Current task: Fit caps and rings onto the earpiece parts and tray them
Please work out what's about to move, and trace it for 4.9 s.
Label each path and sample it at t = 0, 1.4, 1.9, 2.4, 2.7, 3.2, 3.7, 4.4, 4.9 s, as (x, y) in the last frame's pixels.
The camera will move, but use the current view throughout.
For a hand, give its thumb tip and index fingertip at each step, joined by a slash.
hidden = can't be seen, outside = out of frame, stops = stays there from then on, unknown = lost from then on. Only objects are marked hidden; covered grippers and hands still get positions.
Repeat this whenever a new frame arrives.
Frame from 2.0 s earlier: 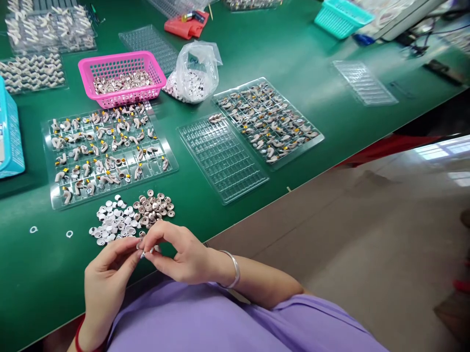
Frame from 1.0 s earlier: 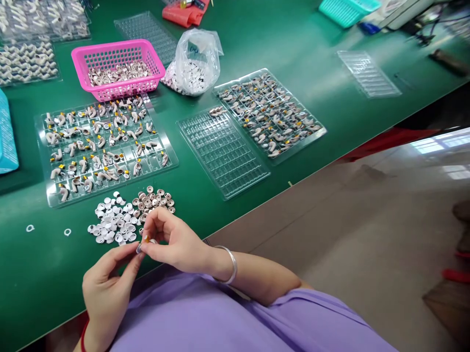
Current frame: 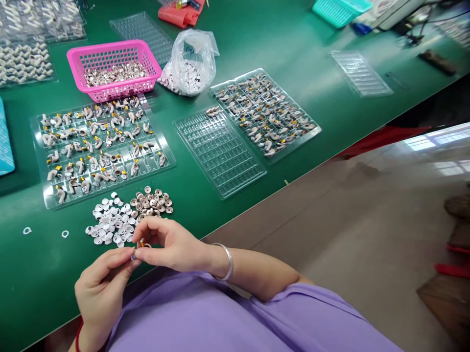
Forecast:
white earpiece with yellow tab: (142, 246) (175, 225) (162, 225) (154, 238) (159, 233) (153, 239) (153, 239) (149, 239) (150, 244)
rose-gold round cap: hidden (144, 216) (148, 239) (145, 242) (142, 243) (143, 245) (143, 244) (141, 247) (140, 249)
left hand: (134, 260)/(134, 255) (141, 216)/(145, 214) (150, 242)/(147, 238) (149, 247)/(148, 245) (143, 250)/(139, 244) (146, 252)/(139, 235) (146, 253)/(141, 241) (141, 256)/(140, 246) (138, 256)/(139, 250)
right hand: (134, 258)/(137, 245) (168, 231)/(172, 228) (157, 228)/(159, 223) (152, 244)/(153, 243) (152, 240)/(156, 238) (150, 245)/(155, 245) (150, 244)/(156, 246) (143, 250)/(148, 242) (136, 261)/(149, 244)

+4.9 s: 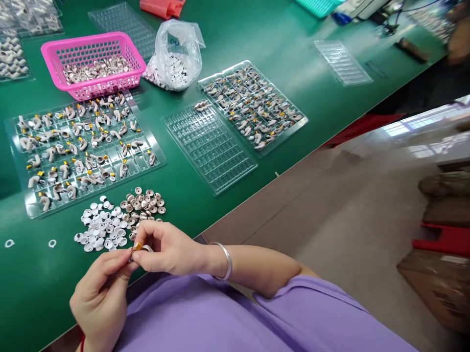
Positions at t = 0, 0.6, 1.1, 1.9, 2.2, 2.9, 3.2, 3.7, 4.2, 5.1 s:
white earpiece with yellow tab: (142, 248) (135, 243) (138, 256) (135, 258) (131, 262) (132, 253) (129, 260) (130, 256) (128, 253) (137, 262)
rose-gold round cap: (131, 255) (130, 253) (131, 266) (126, 259) (123, 252) (131, 255) (127, 263) hidden hidden (131, 263)
left hand: (131, 262)/(131, 257) (133, 257)/(128, 246) (132, 266)/(132, 256) (123, 264)/(121, 256) (121, 257)/(121, 248) (128, 264)/(126, 253) (131, 267)/(125, 261) (127, 270)/(124, 264) (126, 269)/(127, 262) (128, 271)/(125, 275)
right hand: (127, 269)/(141, 249) (129, 254)/(139, 253) (132, 270)/(135, 267) (137, 274)/(133, 254) (131, 280)/(134, 257) (134, 261)/(134, 257) (132, 265)/(132, 264) (129, 270)/(131, 246) (127, 272)/(126, 244) (129, 269)/(140, 269)

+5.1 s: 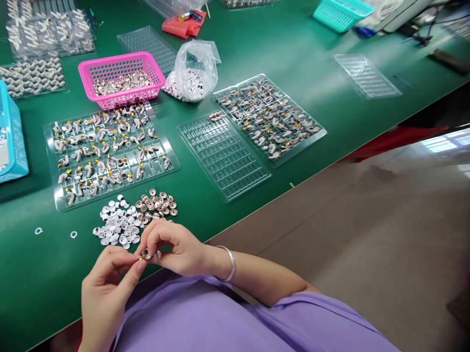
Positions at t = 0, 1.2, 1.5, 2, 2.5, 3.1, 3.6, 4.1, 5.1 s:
rose-gold round cap: (145, 255) hidden hidden hidden (146, 258) (149, 257) (150, 255) (153, 256) (158, 252)
left hand: (142, 263)/(140, 267) (143, 261)/(142, 252) (144, 261)/(144, 253) (145, 259)/(146, 256) (141, 264)/(145, 251) (147, 261)/(147, 252) (149, 264)/(146, 256) (151, 264)/(152, 258) (156, 262)/(158, 259)
right hand: (144, 261)/(155, 261) (150, 277)/(145, 246) (151, 269)/(150, 248) (152, 266)/(144, 265) (151, 265)/(145, 263) (153, 260)/(147, 259) (152, 261)/(148, 257) (154, 263)/(156, 256) (158, 261)/(163, 252)

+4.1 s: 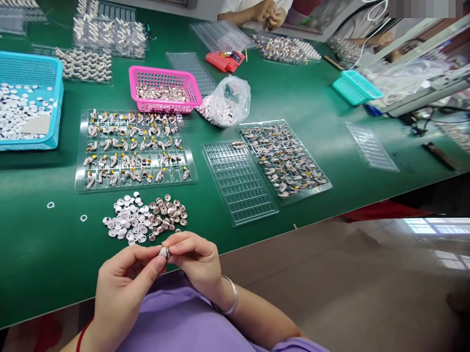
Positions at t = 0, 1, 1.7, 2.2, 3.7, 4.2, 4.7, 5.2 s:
left hand: (163, 261)/(165, 255) (167, 260)/(170, 257) (163, 262)/(167, 257) (163, 259)/(164, 263) (165, 261)/(168, 276) (167, 258)/(171, 279) (164, 259)/(169, 279) (166, 261)/(169, 275)
right hand: (167, 261)/(173, 254) (168, 260)/(175, 252) (166, 258)/(163, 254) (168, 262)/(161, 261) (167, 263)/(167, 258) (170, 264)/(176, 253) (169, 265)/(175, 255) (166, 263)/(166, 257)

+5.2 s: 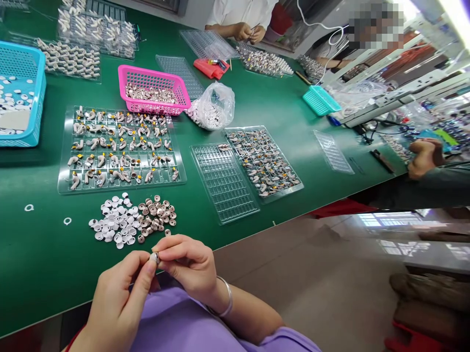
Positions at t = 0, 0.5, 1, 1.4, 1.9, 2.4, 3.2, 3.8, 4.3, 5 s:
white earpiece with yellow tab: (154, 259) (152, 259) (151, 260) (151, 260) (155, 265) (162, 277) (163, 279) (166, 285) (165, 289) (162, 287)
rose-gold round cap: (157, 258) (155, 259) (154, 260) (154, 260) (158, 264) (165, 276) (166, 279) (169, 286) (167, 289) (164, 287)
left hand: (155, 264)/(159, 278) (152, 264)/(159, 274) (151, 265)/(157, 278) (150, 269)/(158, 277) (155, 270)/(157, 287) (162, 283)/(165, 304) (158, 276)/(163, 296) (151, 278)/(163, 295) (145, 284)/(163, 298) (143, 291)/(157, 282)
right hand: (156, 266)/(156, 259) (155, 268)/(154, 265) (156, 268)/(153, 266) (156, 269)/(153, 266) (157, 272)/(160, 273) (158, 297)/(162, 280) (163, 314)/(167, 286) (177, 328)/(173, 298) (171, 325)/(170, 298) (159, 300)/(170, 294)

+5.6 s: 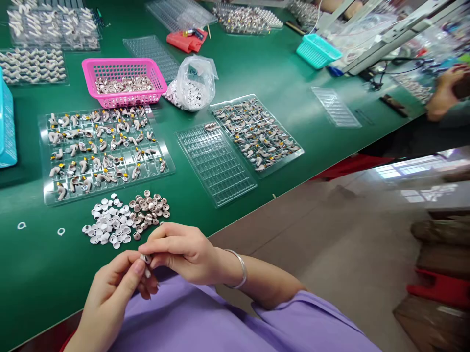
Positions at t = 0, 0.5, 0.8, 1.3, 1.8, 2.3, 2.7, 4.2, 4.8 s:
white earpiece with yellow tab: (145, 264) (146, 259) (147, 260) (147, 263) (149, 265) (147, 263) (148, 263) (156, 292) (147, 282)
rose-gold round cap: (148, 259) (149, 254) (150, 256) (150, 259) (151, 261) (150, 259) (151, 259) (159, 288) (150, 282)
left hand: (141, 262)/(152, 277) (149, 261)/(152, 278) (150, 262)/(154, 280) (147, 269)/(153, 283) (151, 269)/(152, 297) (149, 269)/(154, 282) (151, 266)/(154, 283) unknown
right hand: (151, 262)/(137, 254) (148, 263)/(143, 256) (148, 264)/(142, 257) (148, 269)/(142, 261) (149, 268)/(142, 262) (147, 265)/(141, 261) (148, 265)/(144, 263) (159, 304)/(162, 301) (153, 292)/(156, 287)

